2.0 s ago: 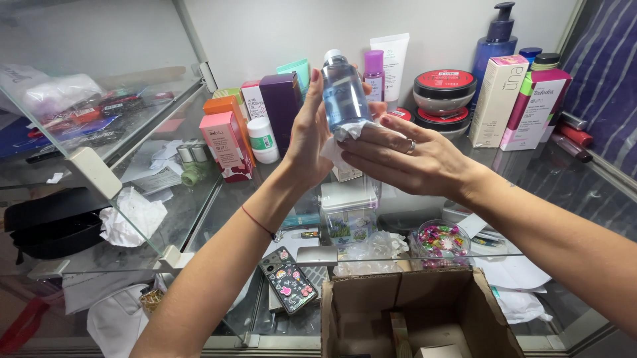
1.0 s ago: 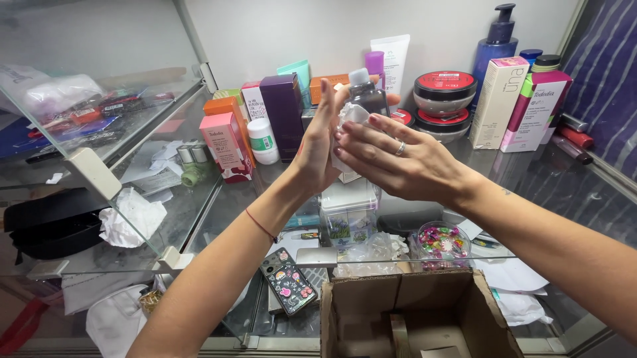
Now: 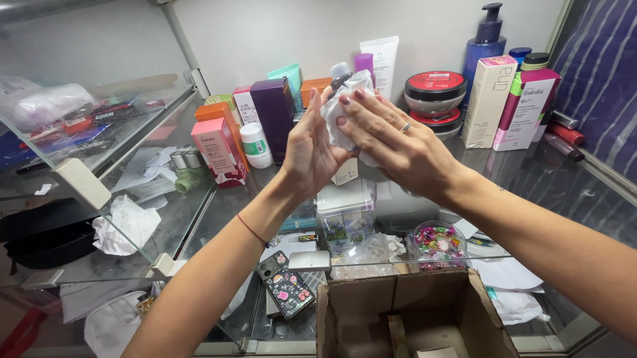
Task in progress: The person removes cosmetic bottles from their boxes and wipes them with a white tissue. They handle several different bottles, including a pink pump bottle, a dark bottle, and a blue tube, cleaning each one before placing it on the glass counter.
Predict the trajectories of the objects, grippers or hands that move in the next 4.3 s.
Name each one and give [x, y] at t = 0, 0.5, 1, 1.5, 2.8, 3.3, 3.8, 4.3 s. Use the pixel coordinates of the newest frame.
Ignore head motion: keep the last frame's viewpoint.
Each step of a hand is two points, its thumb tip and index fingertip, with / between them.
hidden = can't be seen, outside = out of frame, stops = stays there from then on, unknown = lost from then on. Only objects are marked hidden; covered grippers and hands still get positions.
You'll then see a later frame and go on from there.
clear blue perfume bottle: [346, 89] [342, 96] [368, 120] [397, 97] [392, 101] [374, 107] hidden hidden
white wiping tissue: [344, 107] [345, 149] [400, 126] [431, 122] [419, 130] [402, 128] [397, 132] [387, 158]
cream Kaiak perfume box: [345, 172] [345, 172] [345, 172] [345, 172] [349, 135] [347, 144] [351, 136] [350, 147]
left hand: [314, 88]/[347, 78] [313, 84]/[335, 63] [354, 119]/[356, 83] [344, 93]/[312, 69] [371, 136]/[349, 82] [362, 142]/[357, 87] [370, 140]/[359, 94] [368, 132]/[347, 96]
right hand: [343, 153]/[338, 125] [353, 168]/[343, 165] [367, 136]/[388, 108] [392, 117]/[424, 78] [389, 118]/[426, 84] [365, 124]/[399, 98] [385, 107]/[388, 105] [378, 130]/[360, 127]

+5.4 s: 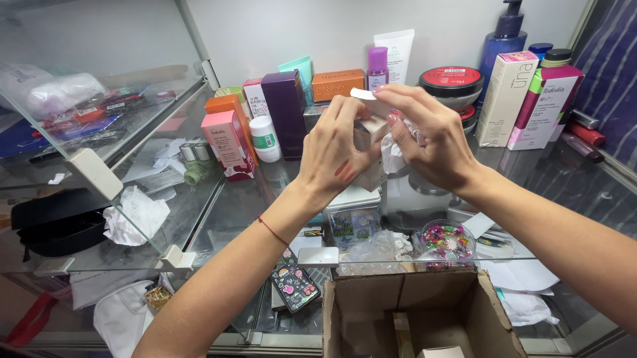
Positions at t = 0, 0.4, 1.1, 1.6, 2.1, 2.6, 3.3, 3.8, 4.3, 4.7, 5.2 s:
white wiping tissue: [396, 149] [393, 157] [412, 106] [393, 122] [387, 105] [376, 126] [378, 108] [380, 116] [384, 147] [405, 105] [398, 116]
cream Kaiak perfume box: [370, 147] [368, 149] [382, 147] [377, 144] [383, 140] [344, 96] [369, 139] [351, 113] [355, 104] [355, 107] [309, 141]
left hand: [384, 139]/[366, 119] [383, 140]/[354, 99] [398, 152]/[376, 118] [395, 149]/[377, 109] [384, 121]/[365, 93] [323, 80]/[332, 75] [368, 102]/[384, 96] [343, 94]/[339, 80] [370, 115]/[333, 75] [372, 111]/[339, 76] [324, 148]/[305, 103]
right hand: [389, 114]/[373, 96] [383, 125]/[364, 118] [422, 99]/[419, 81] [401, 116]/[376, 119] [403, 107]/[384, 108] [390, 129]/[374, 131] [392, 113]/[373, 101] [383, 128]/[373, 97] [378, 134]/[365, 133] [415, 105]/[399, 93] [413, 114]/[397, 100]

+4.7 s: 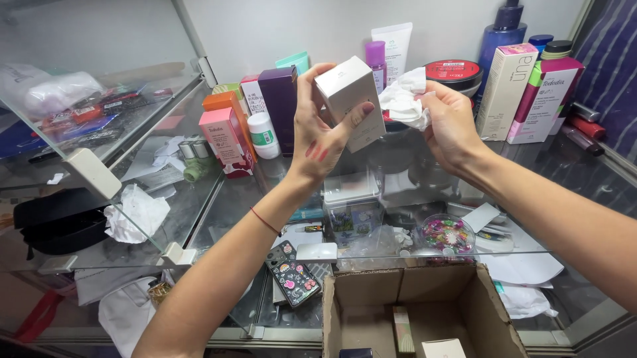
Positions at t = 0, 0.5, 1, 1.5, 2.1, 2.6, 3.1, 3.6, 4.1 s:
white wiping tissue: [404, 99] [397, 111] [393, 112] [390, 114] [389, 118] stops
cream Kaiak perfume box: [351, 103] [307, 138] [273, 155] [265, 149] [262, 146] [254, 144] stops
dark navy tube box: [355, 353] [355, 353] [355, 353] [355, 353] [355, 353] [355, 353] [359, 349] [363, 345] [366, 340]
left hand: [370, 107]/[336, 71] [321, 145]/[302, 100] [279, 159]/[264, 124] [260, 163]/[253, 125] [255, 161]/[249, 118] [303, 171]/[302, 148] outside/[367, 355] outside/[362, 347] outside/[377, 297]
right hand: [414, 100]/[397, 87] [412, 109]/[396, 94] [408, 109]/[389, 97] [406, 108]/[386, 99] [402, 110]/[382, 101] [403, 108]/[384, 100] [404, 109]/[384, 105] stops

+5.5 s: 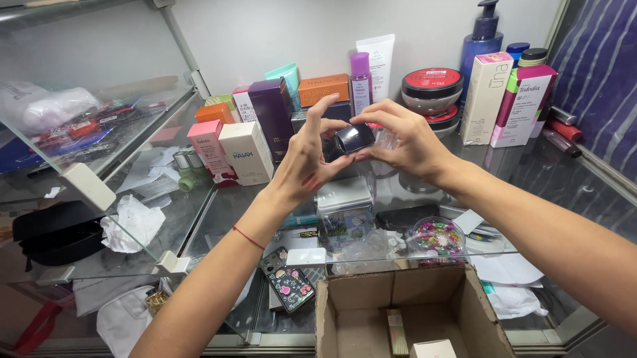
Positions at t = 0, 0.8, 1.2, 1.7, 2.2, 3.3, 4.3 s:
white wiping tissue: [384, 145] [376, 159] [375, 155] [388, 130] [386, 147] [406, 122] [393, 120]
dark navy tube box: [348, 141] [347, 141] [347, 141] [344, 137] [343, 138] [330, 136] [313, 116]
dark blue Homem tube: hidden hidden hidden hidden hidden [385, 113] [365, 149]
left hand: [352, 158]/[334, 95] [353, 155]/[342, 113] [352, 153]/[352, 119] [353, 155]/[343, 101] [355, 160]/[354, 109] [338, 133]/[319, 100] [363, 151]/[368, 135]
right hand: [353, 156]/[351, 121] [359, 138]/[358, 117] [362, 137]/[359, 114] [365, 128]/[372, 99] [367, 131]/[360, 129] [421, 78]/[421, 78] [398, 103]/[395, 91]

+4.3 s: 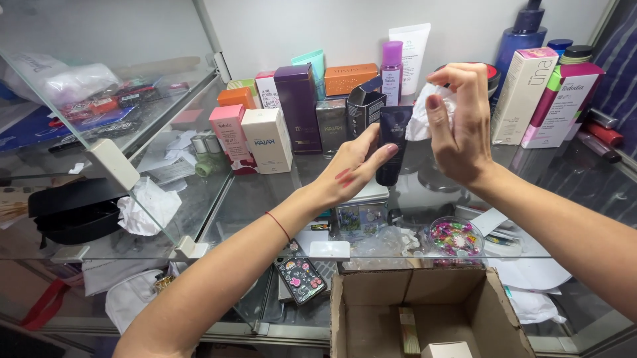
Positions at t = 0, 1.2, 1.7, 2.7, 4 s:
white wiping tissue: [428, 112] [385, 93] [364, 129] [380, 95] [367, 139]
dark blue Homem tube: [392, 142] [380, 123] [366, 102] [366, 119] [355, 100]
left hand: [392, 143]/[395, 128] [387, 129]/[388, 96] [351, 113]/[365, 92] [353, 109]/[378, 98] [337, 95]/[370, 99]
right hand: [436, 94]/[433, 82] [406, 117]/[378, 103] [380, 149]/[360, 147] [402, 122]/[381, 110] [369, 179]/[341, 171]

